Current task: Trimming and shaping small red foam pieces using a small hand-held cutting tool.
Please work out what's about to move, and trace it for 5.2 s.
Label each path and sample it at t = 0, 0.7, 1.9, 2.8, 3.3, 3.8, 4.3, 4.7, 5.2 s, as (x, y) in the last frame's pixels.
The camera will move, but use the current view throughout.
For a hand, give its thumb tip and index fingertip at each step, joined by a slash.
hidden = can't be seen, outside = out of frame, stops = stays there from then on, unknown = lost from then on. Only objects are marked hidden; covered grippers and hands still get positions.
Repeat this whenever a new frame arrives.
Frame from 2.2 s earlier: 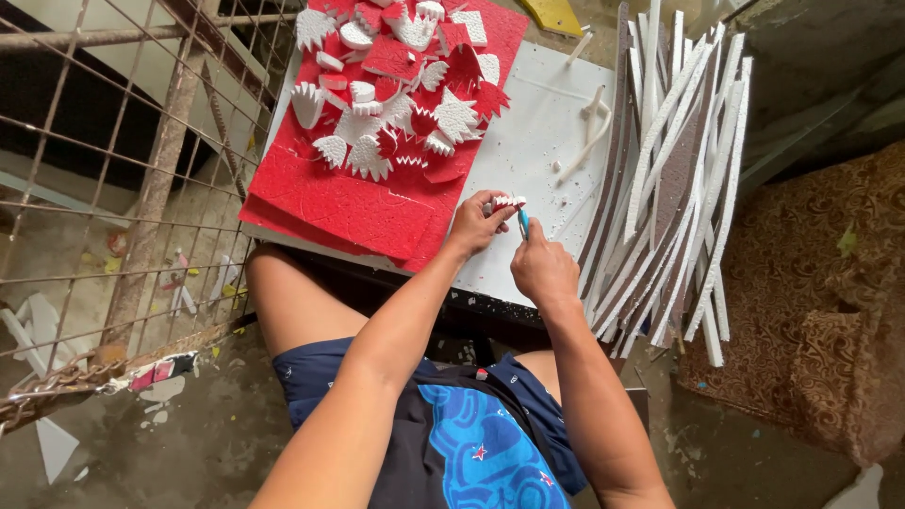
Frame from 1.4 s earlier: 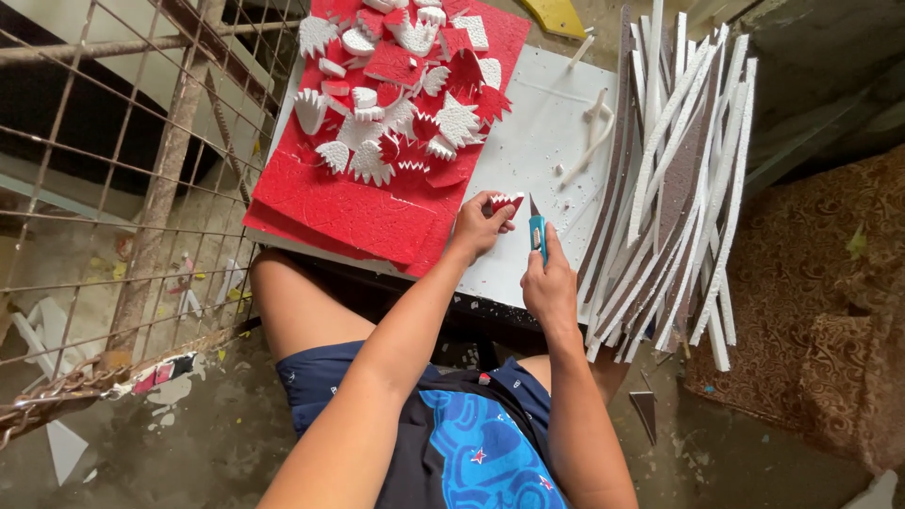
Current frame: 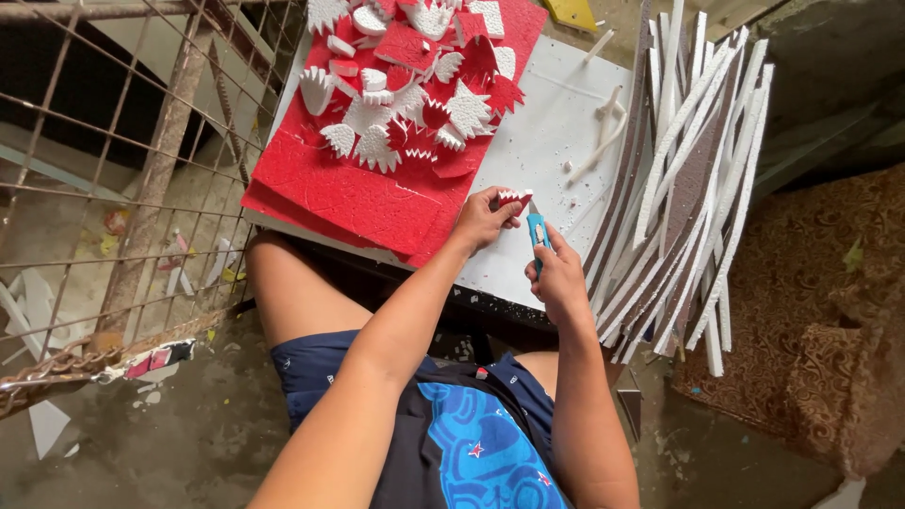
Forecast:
blue utility knife: (537, 233) (537, 231) (536, 228) (569, 187) (571, 196) (570, 198) (529, 232) stops
red foam piece with zigzag edge: (513, 201) (514, 199) (518, 203) (520, 201) (532, 204) (524, 206) (517, 193) stops
left hand: (519, 204)/(514, 196) (518, 207)/(513, 197) (520, 215)/(521, 203) (517, 205)/(514, 188) (522, 195)/(521, 195) (534, 215)/(525, 191) (522, 197)/(513, 185) stops
right hand: (541, 245)/(542, 223) (540, 243)/(543, 220) (539, 240)/(541, 217) (552, 202)/(562, 191) (542, 209)/(557, 200) (537, 210)/(557, 202) (521, 250)/(537, 219) stops

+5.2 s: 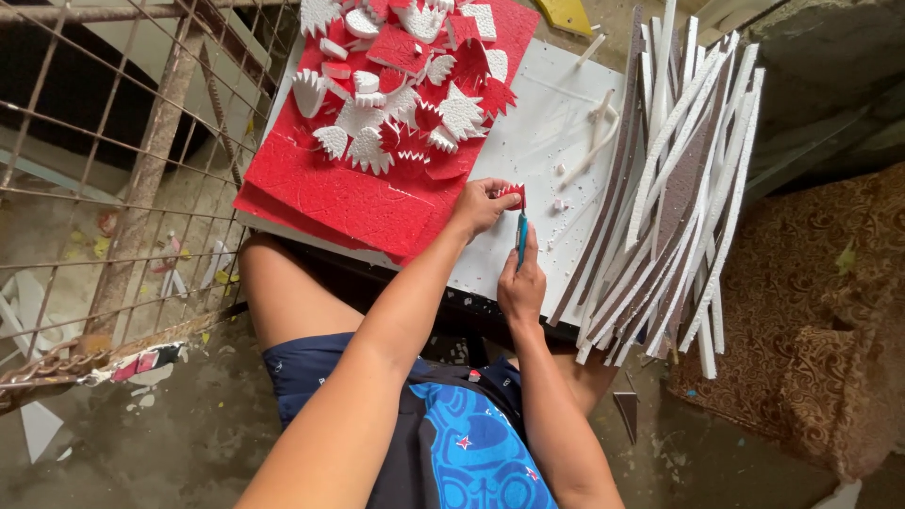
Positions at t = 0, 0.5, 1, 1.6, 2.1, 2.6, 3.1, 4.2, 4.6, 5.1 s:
blue utility knife: (522, 233) (523, 234) (523, 232) (525, 227) (525, 218) stops

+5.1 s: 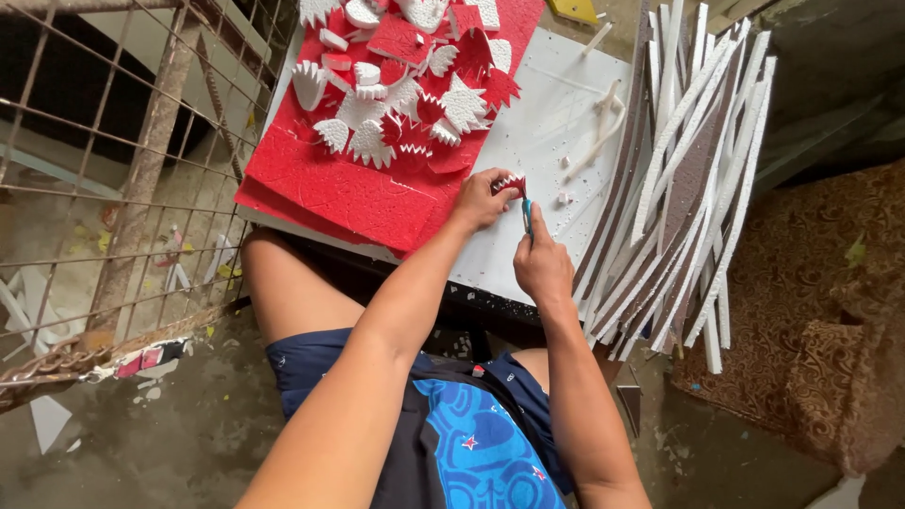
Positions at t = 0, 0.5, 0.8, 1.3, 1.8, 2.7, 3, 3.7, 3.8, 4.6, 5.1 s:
blue utility knife: (527, 215) (526, 214) (526, 216) (525, 211) (523, 213) (556, 244) (556, 176) (539, 171) (540, 170) (578, 189) (583, 205)
red foam piece with zigzag edge: (509, 185) (509, 186) (509, 185) (509, 184) (509, 183) (510, 178) (511, 179) (506, 179) (512, 173) (532, 182) (532, 210)
small white foam offcut: hidden hidden hidden hidden hidden (525, 176) (526, 178) hidden hidden (485, 259) (485, 259)
left hand: (516, 194)/(515, 181) (515, 195)/(514, 182) (516, 193)/(515, 181) (515, 191)/(512, 177) (514, 190)/(511, 177) (512, 183)/(510, 171) (513, 183)/(509, 171) (512, 186)/(514, 163) (522, 180)/(519, 151) (538, 192)/(529, 155) (510, 152)/(515, 154)
right hand: (527, 240)/(531, 206) (526, 239)/(529, 205) (526, 244)/(530, 210) (525, 236)/(530, 202) (518, 236)/(526, 202) (545, 257)/(546, 250) (540, 193)/(559, 174) (523, 184)/(542, 170) (525, 185)/(541, 170) (547, 196)/(568, 189) (551, 218)/(572, 205)

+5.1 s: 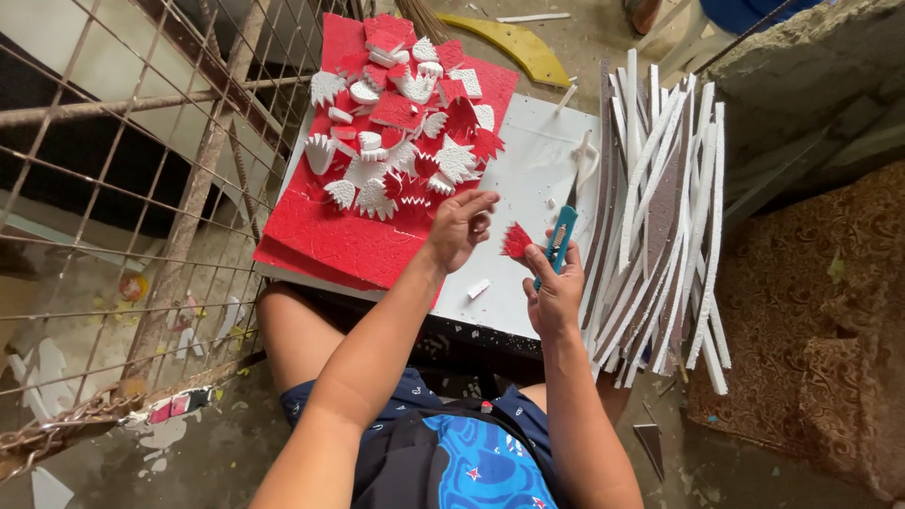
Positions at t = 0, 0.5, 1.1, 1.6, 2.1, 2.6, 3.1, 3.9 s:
blue utility knife: (561, 233) (581, 234) (546, 226) (551, 227) (520, 261) (510, 255) (504, 250) (510, 256)
red foam piece with zigzag edge: (516, 242) (534, 235) (500, 222) stops
left hand: (492, 193)/(497, 195) (479, 315)/(484, 302) (497, 224)/(492, 212) (500, 228)/(494, 218) (494, 224)/(493, 204) (497, 228)/(499, 217) (497, 230)/(498, 219) (500, 229)/(498, 208)
right hand: (534, 247)/(551, 235) (552, 243)/(572, 229) (526, 234)/(537, 221) (535, 234)/(543, 225) (516, 282)/(528, 255) (506, 284)/(519, 252) stops

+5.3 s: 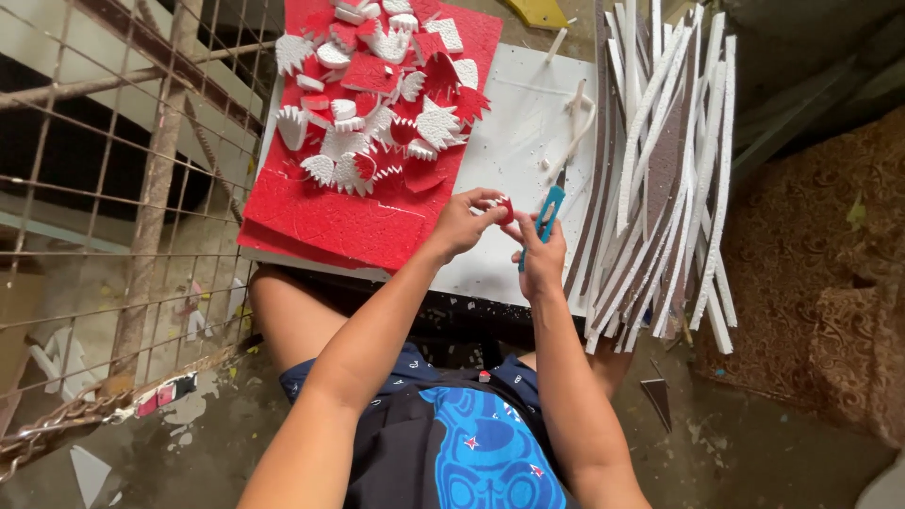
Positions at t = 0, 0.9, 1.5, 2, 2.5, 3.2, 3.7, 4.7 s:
blue utility knife: (547, 212) (550, 214) (552, 216) (538, 219) (512, 223) stops
red foam piece with zigzag edge: (502, 211) (509, 208) (498, 209) (489, 211) (413, 180) (405, 138) stops
left hand: (504, 213)/(501, 198) (502, 226)/(496, 200) (500, 215)/(493, 205) (497, 221)/(487, 208) (413, 193)/(405, 173) (391, 108)/(380, 85) (417, 67)/(419, 37) (397, 110)/(357, 51)
right hand: (524, 214)/(531, 217) (517, 212)/(531, 216) (519, 220)/(533, 220) (506, 223)/(521, 225) (490, 234)/(496, 239) (497, 238)/(502, 241) stops

